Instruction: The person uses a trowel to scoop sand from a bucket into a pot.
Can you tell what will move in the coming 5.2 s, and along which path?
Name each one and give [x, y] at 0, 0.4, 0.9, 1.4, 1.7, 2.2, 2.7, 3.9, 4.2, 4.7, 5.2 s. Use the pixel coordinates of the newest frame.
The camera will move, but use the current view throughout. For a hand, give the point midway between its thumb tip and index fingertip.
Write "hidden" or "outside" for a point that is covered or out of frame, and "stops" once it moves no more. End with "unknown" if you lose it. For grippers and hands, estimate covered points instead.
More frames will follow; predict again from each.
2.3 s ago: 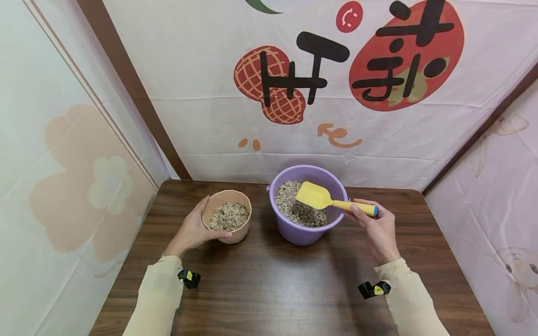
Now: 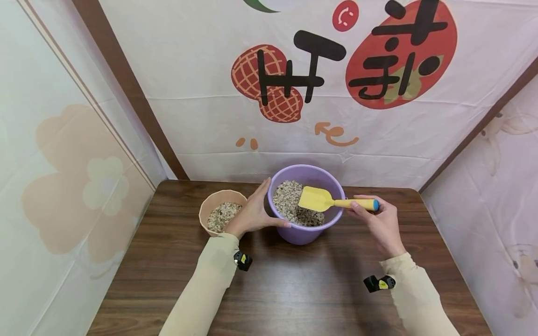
yellow toy trowel with blue tip: [333, 203] [329, 201] [326, 198] [322, 197] [319, 195] [316, 193] [309, 193] [309, 199] [311, 198] [318, 194] [324, 192]
right hand: [342, 200] [334, 196] [328, 191] [321, 189] [319, 187] [316, 186] [310, 187] [312, 194] [315, 194] [326, 192] [334, 191]

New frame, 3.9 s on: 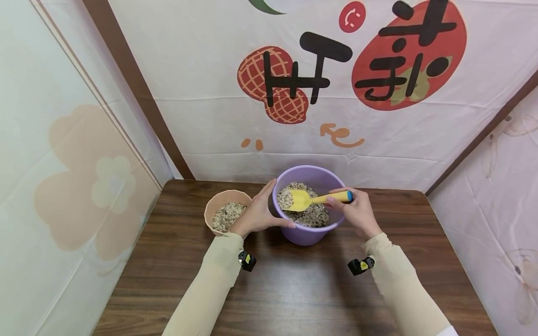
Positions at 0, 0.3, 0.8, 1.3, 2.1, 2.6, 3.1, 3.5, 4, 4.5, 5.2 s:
yellow toy trowel with blue tip: [314, 200] [315, 200] [322, 195] [329, 194] [338, 196] [340, 197] [341, 198] [342, 198] [340, 198] [337, 197] [298, 198]
right hand: [317, 196] [320, 195] [331, 193] [339, 193] [350, 196] [353, 197] [354, 198] [353, 199] [352, 198] [349, 197] [309, 196]

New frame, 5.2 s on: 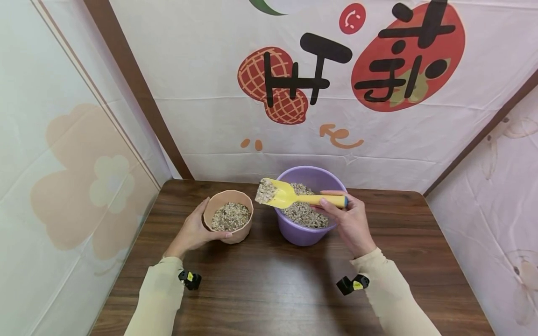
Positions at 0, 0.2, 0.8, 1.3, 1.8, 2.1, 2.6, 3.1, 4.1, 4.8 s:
yellow toy trowel with blue tip: [298, 198] [284, 198] [256, 201] [248, 204] [253, 206] [253, 208] [256, 207] [262, 203] [304, 191] [332, 196]
right hand: [309, 196] [295, 195] [261, 197] [247, 200] [249, 202] [249, 204] [251, 205] [263, 200] [314, 191] [342, 197]

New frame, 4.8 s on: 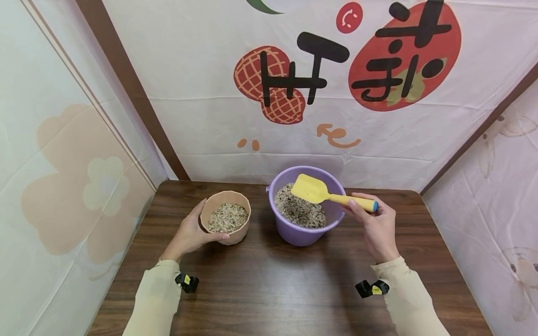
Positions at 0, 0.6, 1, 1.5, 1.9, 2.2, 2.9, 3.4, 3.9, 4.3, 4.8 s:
yellow toy trowel with blue tip: [330, 196] [332, 203] [333, 204] [333, 204] [333, 204] [332, 204] [333, 205] [336, 207] [331, 207] [326, 209] [321, 207]
right hand: [340, 197] [341, 203] [341, 204] [340, 204] [340, 204] [340, 204] [341, 204] [340, 201] [331, 197] [322, 200] [318, 196]

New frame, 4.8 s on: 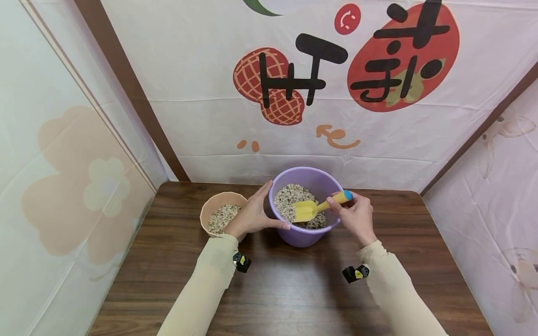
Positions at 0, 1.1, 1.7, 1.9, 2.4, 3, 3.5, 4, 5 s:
yellow toy trowel with blue tip: [320, 207] [310, 201] [310, 201] [310, 200] [316, 199] [327, 199] [335, 202] stops
left hand: [270, 201] [270, 201] [270, 201] [270, 201] [271, 201] [270, 201] [270, 201] [268, 201] [212, 208]
right hand: [317, 197] [311, 197] [314, 196] [315, 196] [324, 196] [338, 198] [348, 202] unknown

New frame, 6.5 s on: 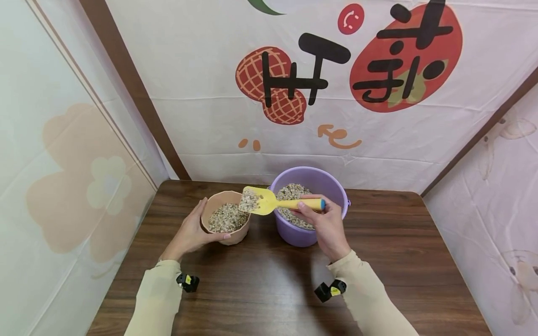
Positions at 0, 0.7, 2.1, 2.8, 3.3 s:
yellow toy trowel with blue tip: [279, 203] [254, 211] [258, 209] [272, 198] [303, 190]
right hand: [288, 201] [256, 205] [252, 206] [276, 196] [312, 189]

